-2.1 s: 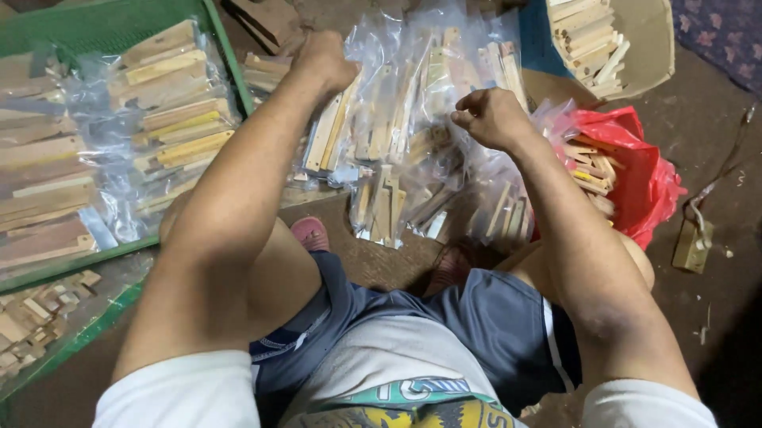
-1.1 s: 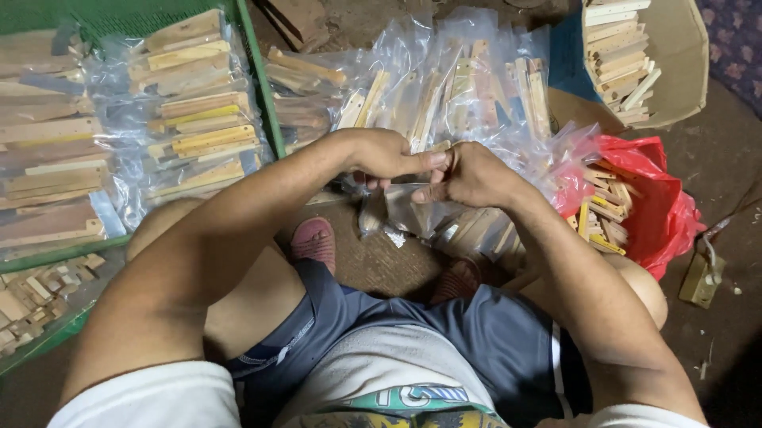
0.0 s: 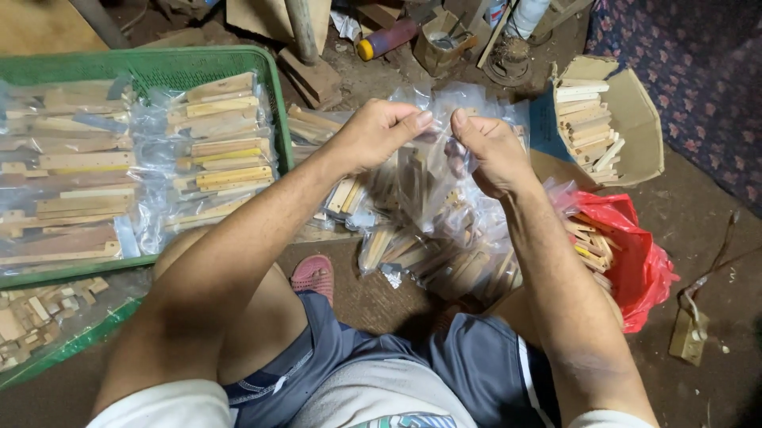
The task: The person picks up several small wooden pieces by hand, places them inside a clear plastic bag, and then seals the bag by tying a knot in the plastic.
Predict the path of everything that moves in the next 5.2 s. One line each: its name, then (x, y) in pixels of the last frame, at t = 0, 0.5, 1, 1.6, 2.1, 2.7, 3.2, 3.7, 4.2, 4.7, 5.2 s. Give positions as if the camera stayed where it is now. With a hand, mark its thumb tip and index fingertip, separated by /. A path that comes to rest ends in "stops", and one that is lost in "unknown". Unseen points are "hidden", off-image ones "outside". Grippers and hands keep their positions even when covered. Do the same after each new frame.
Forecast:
clear plastic bag of wooden pieces: (423, 172) (401, 154) (388, 145) (371, 133) (371, 105) (382, 116) (390, 125) (371, 152) (369, 154) (361, 141) (362, 140)
left hand: (424, 117)/(428, 138) (392, 92)/(399, 99) (382, 125)/(373, 105) (382, 103)/(389, 103) (371, 63)/(374, 71) (374, 81)/(376, 81) (387, 97)/(390, 97) (390, 102)/(391, 108) (386, 105)/(384, 114) (367, 108)/(372, 108) (360, 126)/(367, 133)
right hand: (456, 109)/(458, 150) (429, 129)/(432, 137) (419, 111)/(423, 120) (409, 100)/(428, 90) (400, 133)/(419, 78) (385, 133)/(386, 122) (431, 84)/(426, 64) (399, 122)/(404, 121) (406, 139)/(401, 131) (407, 117)/(390, 109) (400, 103)/(398, 100)

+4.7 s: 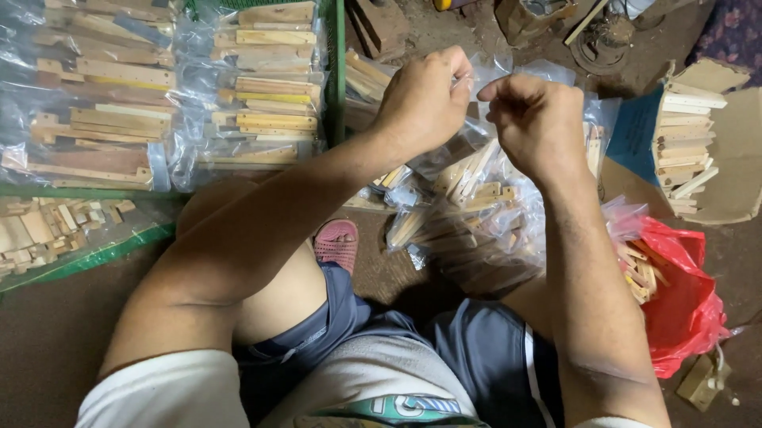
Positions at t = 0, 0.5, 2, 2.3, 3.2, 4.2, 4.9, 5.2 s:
clear plastic bag of wooden pieces: (464, 137) (456, 133) (413, 117) (417, 106) (417, 116) (461, 68) (523, 21) (510, 17)
left hand: (458, 88)/(463, 90) (438, 106)/(444, 115) (410, 50)/(418, 58) (414, 48)/(420, 60) (403, 15)/(413, 28) outside (431, 95)/(427, 86) (411, 95)/(418, 84)
right hand: (502, 109)/(485, 96) (497, 92)/(500, 89) (409, 141)/(411, 144) (413, 138)/(420, 140) (403, 156)/(404, 157) (419, 122)/(431, 108) (469, 53)/(495, 30) (470, 45)/(488, 37)

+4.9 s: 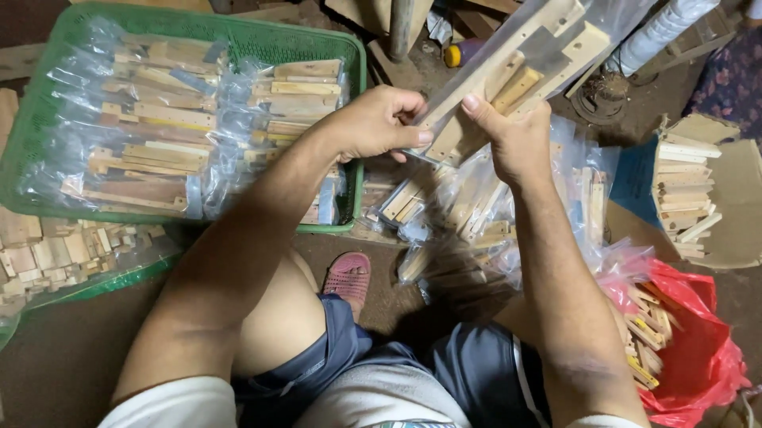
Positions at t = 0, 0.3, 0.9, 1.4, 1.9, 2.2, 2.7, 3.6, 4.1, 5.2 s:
clear plastic bag of wooden pieces: (506, 77) (496, 74) (499, 76) (506, 78) (490, 78) (478, 85) (460, 99) (439, 127) (441, 134) (447, 124)
left hand: (428, 138)/(425, 130) (412, 138)/(418, 129) (431, 151)/(427, 141) (434, 148)/(434, 140) (439, 141)/(439, 115) (436, 139)/(430, 126) (427, 123)/(425, 115) (424, 86)/(422, 101) (432, 92)/(435, 105) (442, 87)/(444, 90)
right hand: (461, 103)/(483, 84) (462, 97)/(478, 90) (469, 95)/(484, 92) (481, 85)/(486, 91) (473, 94)/(478, 90) (466, 97)/(466, 96) (455, 107)/(452, 117) (454, 107)/(467, 84) (481, 88)/(469, 110) (539, 53)/(572, 15)

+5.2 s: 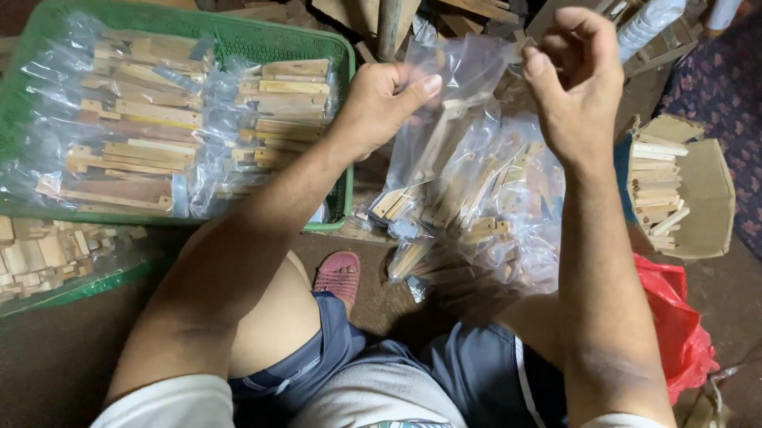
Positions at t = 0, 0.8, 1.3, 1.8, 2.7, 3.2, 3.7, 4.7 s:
clear plastic bag of wooden pieces: (438, 125) (437, 94) (407, 81) (406, 75) (389, 77) (389, 90) (410, 100) (446, 154)
left hand: (434, 89)/(435, 91) (430, 109)/(432, 79) (402, 67)/(409, 42) (403, 59)/(405, 34) (409, 69)/(407, 49) (409, 75)/(408, 59) (435, 120)/(429, 86) (442, 116)/(445, 111)
right hand: (528, 56)/(559, 20) (410, 153)/(428, 128) (435, 147)/(426, 134) (452, 132)/(446, 136) (434, 143)/(429, 139) (438, 146)/(434, 147) (469, 105)/(482, 71) (478, 110)/(470, 120)

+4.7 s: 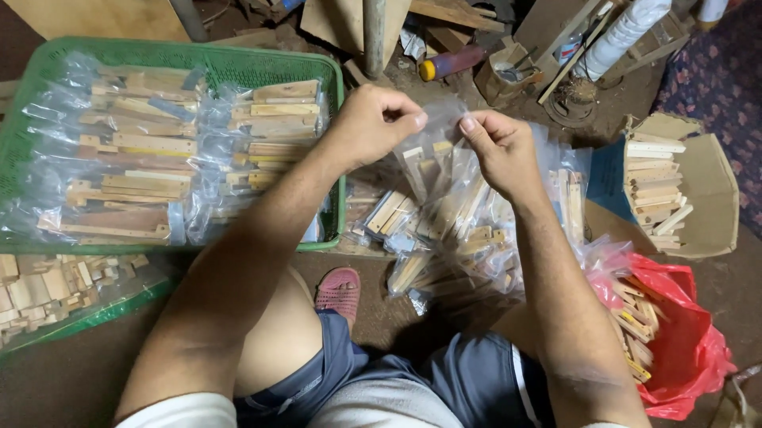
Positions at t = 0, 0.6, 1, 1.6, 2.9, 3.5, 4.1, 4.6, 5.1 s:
clear plastic bag of wooden pieces: (429, 160) (448, 186) (452, 181) (470, 181) (523, 210) (578, 225) (563, 223) (551, 223) (554, 218)
yellow wooden stick: hidden hidden hidden hidden hidden (606, 315) (711, 270) (615, 219) (538, 229)
left hand: (421, 124)/(424, 119) (453, 145)/(449, 139) (464, 141)/(450, 148) (475, 148)/(472, 149) (526, 181)/(529, 170) (576, 185)/(575, 187) (565, 198)/(583, 172) (570, 190)/(591, 168) (563, 180)/(587, 160)
right hand: (456, 117)/(448, 127) (468, 155)/(471, 145) (496, 162)/(505, 143) (488, 203)/(505, 197) (630, 321)/(639, 318) (589, 327)/(599, 333) (733, 277)/(730, 267) (606, 239)/(615, 217) (720, 208)/(718, 213)

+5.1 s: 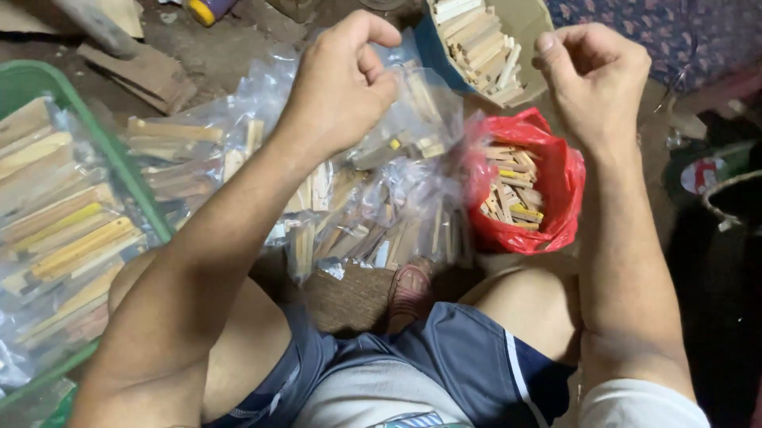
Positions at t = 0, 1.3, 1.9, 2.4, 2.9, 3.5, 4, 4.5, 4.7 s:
clear plastic bag of wooden pieces: (393, 131) (395, 125) (390, 128) (413, 109) (407, 100) (404, 101) (419, 114) (446, 54) (444, 39)
tan wooden stick: hidden (574, 90) (412, 106) hidden hidden hidden hidden hidden hidden
left hand: (383, 82)/(395, 46) (378, 72)/(390, 37) (387, 71)/(401, 35) (386, 66)/(386, 71) (392, 70)/(397, 66) (392, 54)/(397, 59) (414, 55)/(421, 64) outside/(449, 3) outside/(436, 6)
right hand: (545, 42)/(545, 48) (597, 111)/(600, 104) (417, 117)/(420, 90) (446, 62)/(458, 53) (497, 83)/(505, 89) outside (446, 92)/(451, 75) (513, 34)/(519, 41) (478, 51)/(478, 31)

